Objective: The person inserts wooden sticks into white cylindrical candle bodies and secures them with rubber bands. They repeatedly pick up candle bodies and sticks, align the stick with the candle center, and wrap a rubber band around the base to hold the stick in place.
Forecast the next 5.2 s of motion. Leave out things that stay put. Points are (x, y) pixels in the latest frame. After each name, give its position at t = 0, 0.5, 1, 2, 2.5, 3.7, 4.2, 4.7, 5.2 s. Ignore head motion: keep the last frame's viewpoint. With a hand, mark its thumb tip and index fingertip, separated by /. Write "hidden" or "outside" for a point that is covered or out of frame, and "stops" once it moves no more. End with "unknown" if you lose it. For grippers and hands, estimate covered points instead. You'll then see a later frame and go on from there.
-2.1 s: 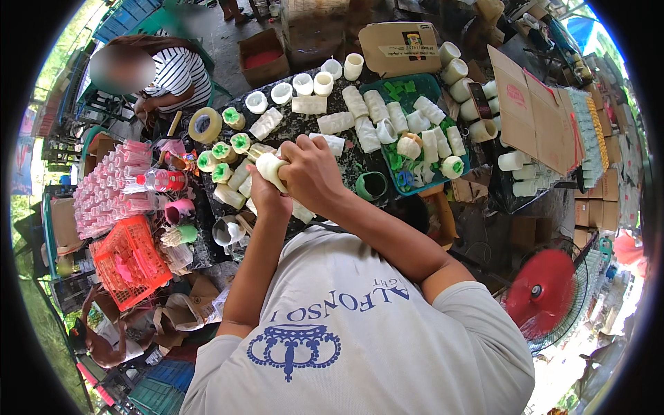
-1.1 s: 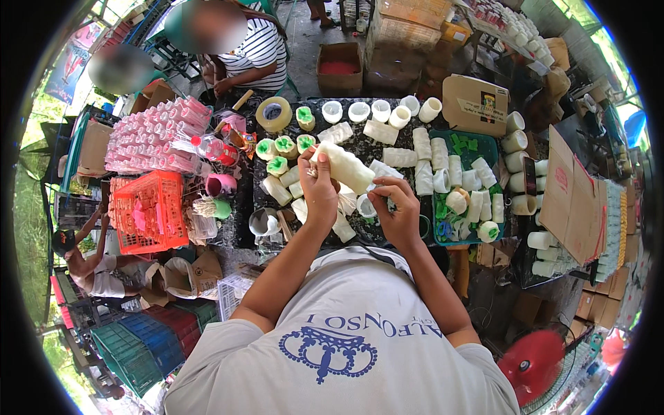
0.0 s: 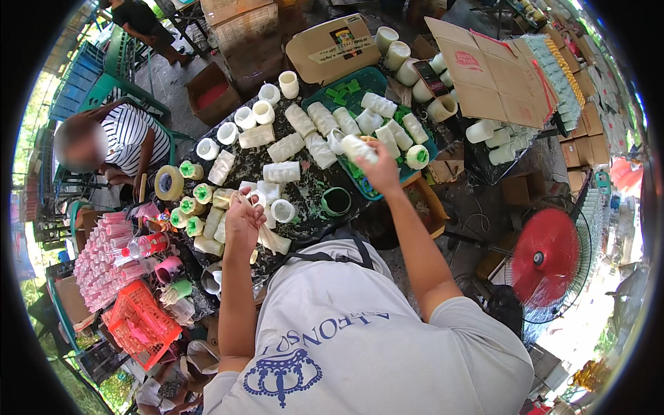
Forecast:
white cylindrical candle mold: (359, 151) (403, 122) (407, 128) stops
white cylindrical candle mold: (275, 242) (275, 242) (275, 242) (273, 239) (250, 222) (252, 225) (253, 227) (256, 230) (260, 229)
bundle of thin pale wick sticks: (259, 223) (264, 211) (269, 221) (245, 270) (240, 222) (257, 233) (260, 238) stops
left hand: (252, 209)/(249, 188) (251, 188)/(250, 175) (259, 194)/(240, 180) (228, 243)/(233, 238) (258, 219)/(250, 197) (269, 227)/(260, 207) (267, 232)/(261, 211) (274, 239)/(261, 205) (280, 239)/(263, 209)
right hand: (357, 158)/(368, 145) (400, 129)/(410, 118) (256, 190)/(257, 194) (266, 231)/(269, 229) (261, 207)/(264, 205) (271, 222)/(271, 217) (270, 225)/(274, 222) (271, 227)/(278, 226) (276, 224)/(278, 221)

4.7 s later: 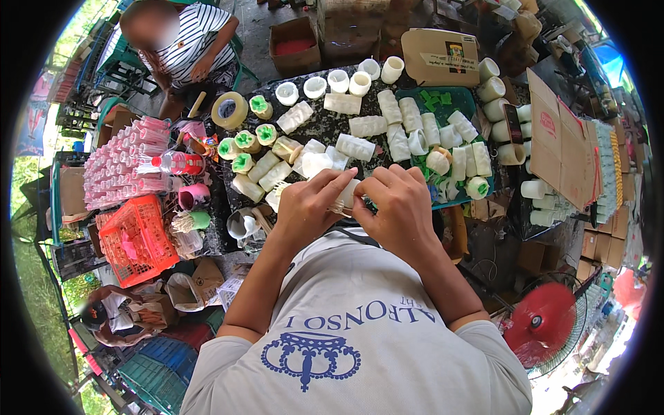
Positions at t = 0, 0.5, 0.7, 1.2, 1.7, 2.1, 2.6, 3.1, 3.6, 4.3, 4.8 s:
white cylindrical candle mold: (347, 194) (348, 194) (348, 194) (349, 194) (348, 194) (345, 190) (341, 191) (339, 195) (340, 202) (333, 202) (329, 201)
bundle of thin pale wick sticks: (337, 209) (336, 208) (337, 209) (345, 211) (347, 211) (331, 210) (322, 201) (315, 215) (323, 221) stops
single thin pale wick stick: hidden hidden hidden hidden hidden (365, 191) (387, 179) (356, 201) hidden hidden hidden
left hand: (348, 209)/(356, 171) (353, 212)/(353, 175) (352, 212)/(354, 177) (350, 208)/(360, 179) (355, 209)/(359, 176) (355, 211)/(345, 190) (354, 208)/(336, 179) (341, 206)/(340, 186) (342, 210)/(340, 191) (339, 211)/(336, 186) (336, 213)/(333, 185)
right hand: (361, 197)/(368, 199) (367, 196)/(370, 194) (366, 200)/(372, 197) (363, 199)/(368, 194) (360, 201)/(364, 198) (378, 195)/(372, 187) (404, 165)/(403, 164) (367, 205)/(371, 204) (357, 211)/(365, 211) (350, 213)/(354, 212) (342, 204)/(345, 199)

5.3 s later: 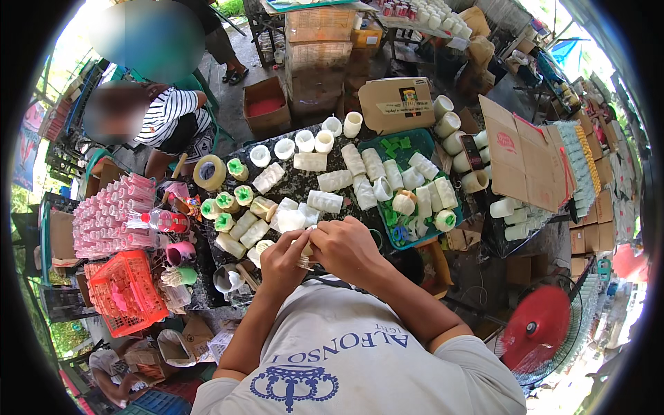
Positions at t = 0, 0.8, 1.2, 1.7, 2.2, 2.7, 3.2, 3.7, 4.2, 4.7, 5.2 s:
white cylindrical candle mold: (307, 247) (289, 228) (278, 229) (280, 234) (284, 227) (275, 219) (286, 222) (280, 221) (280, 220) (292, 221) (314, 227)
bundle of thin pale wick sticks: (305, 262) (289, 254) (302, 258) (296, 255) (289, 251) (281, 247) (252, 232) (254, 232) (249, 231) (310, 252) (328, 265)
left hand: (313, 258)/(310, 231) (261, 213)/(275, 212) (259, 214)/(278, 209) (258, 224)/(280, 213) (256, 218)/(277, 206) (243, 214)/(253, 203) (250, 222)/(260, 211) (258, 221)/(249, 214) (253, 220)/(247, 210) (267, 210)/(285, 208) (300, 212)/(316, 218)
right hand: (313, 247)/(320, 244) (333, 216)/(337, 195) (298, 247)/(299, 239) (292, 246)/(294, 243) (294, 246)/(294, 242) (299, 239)/(296, 228) (302, 234)/(297, 219) (302, 236)/(299, 223) (304, 235)/(307, 230) (314, 232)/(317, 228) (329, 228)/(333, 227)

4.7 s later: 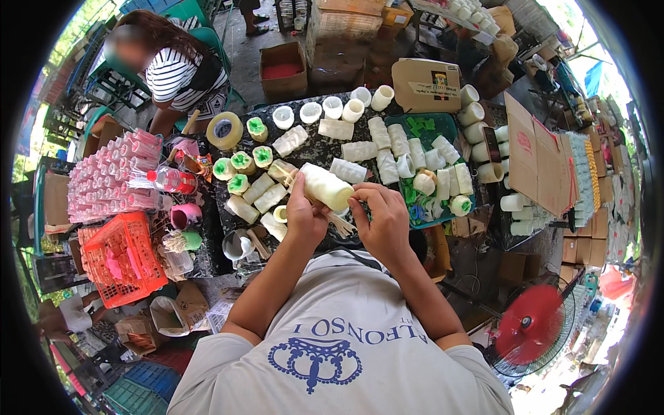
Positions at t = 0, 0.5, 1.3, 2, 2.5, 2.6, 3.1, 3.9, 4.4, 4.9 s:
white cylindrical candle mold: (326, 187) (350, 196) (385, 200) (447, 175) (452, 168) stops
bundle of thin pale wick sticks: (338, 222) (356, 237) (352, 225) (349, 216) (353, 220) (354, 220) (300, 250) (300, 222) (305, 222) (303, 217)
left hand: (296, 174)/(315, 172) (331, 179)/(348, 186) (376, 188)/(384, 194) (358, 180)/(362, 179) (352, 183)/(354, 190) (354, 185)/(355, 192) (306, 218)/(306, 220) (312, 204)/(313, 208) stops
right hand: (354, 201)/(358, 196) (372, 198)/(374, 197) (386, 221)/(406, 191) (447, 183)/(455, 181) (411, 175)/(410, 174) (378, 182)/(373, 184) (409, 198)/(411, 197) (419, 215)/(428, 214) stops

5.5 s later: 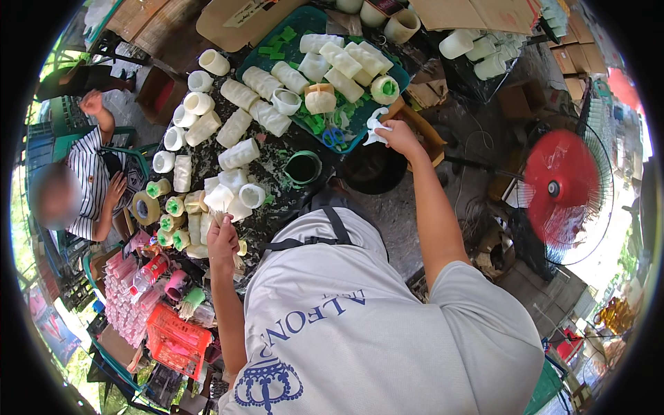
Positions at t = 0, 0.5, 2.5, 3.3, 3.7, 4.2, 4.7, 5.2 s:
bundle of thin pale wick sticks: (221, 226) (235, 217) (242, 234) (253, 211) (249, 200) (247, 210) stops
large curved white scrap: (375, 127) (398, 158) hidden hidden hidden hidden hidden hidden
small white scraps: hidden hidden hidden hidden hidden hidden (362, 127) (347, 131)
left hand: (226, 216)/(231, 216) (240, 211)/(244, 212) (251, 233)/(253, 236) (260, 210)/(262, 214) (257, 195)/(259, 197) (255, 207)/(257, 207) stops
right hand: (375, 131)/(378, 131) (390, 167)/(396, 164) (343, 119)/(352, 115) (356, 137)/(358, 129) (353, 141)/(356, 135) (353, 139)/(355, 131) (362, 124)/(357, 120) (341, 135)/(347, 132)

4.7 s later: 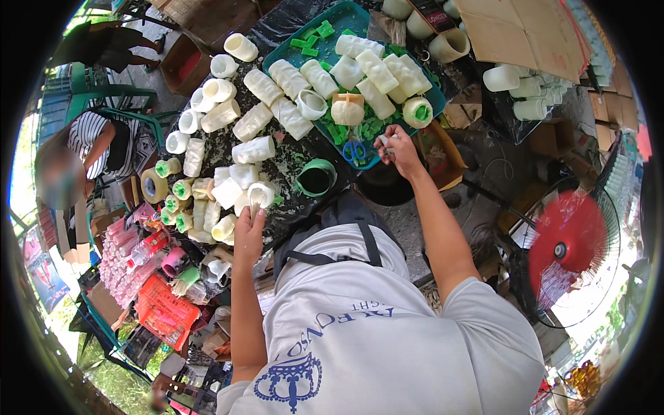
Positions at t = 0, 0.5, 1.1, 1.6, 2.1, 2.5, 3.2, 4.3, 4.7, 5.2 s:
bundle of thin pale wick sticks: (254, 211) (253, 212) (256, 213) (253, 216) (256, 212) (253, 218) (259, 215) (262, 205) (266, 209) (268, 211)
small white scraps: (385, 144) (369, 144) (372, 141) (374, 138) (381, 134) (380, 132) hidden hidden (361, 164) hidden
left hand: (262, 209)/(264, 209) (261, 211)/(263, 213) (264, 212)/(264, 210) (261, 213)/(262, 215) (264, 210)/(266, 213) (261, 218)/(263, 219) (265, 215)/(265, 219) (271, 206)/(268, 214) (274, 208)/(271, 216) (277, 210)/(273, 215)
right hand: (386, 141)/(382, 135) (362, 147)/(369, 144) (356, 143)/(368, 133) (371, 140)/(376, 139) (382, 133)/(379, 134) (369, 129)/(371, 128) (365, 128)/(373, 122) (354, 173)/(362, 162) (357, 165)/(360, 162) (374, 152)/(379, 153)

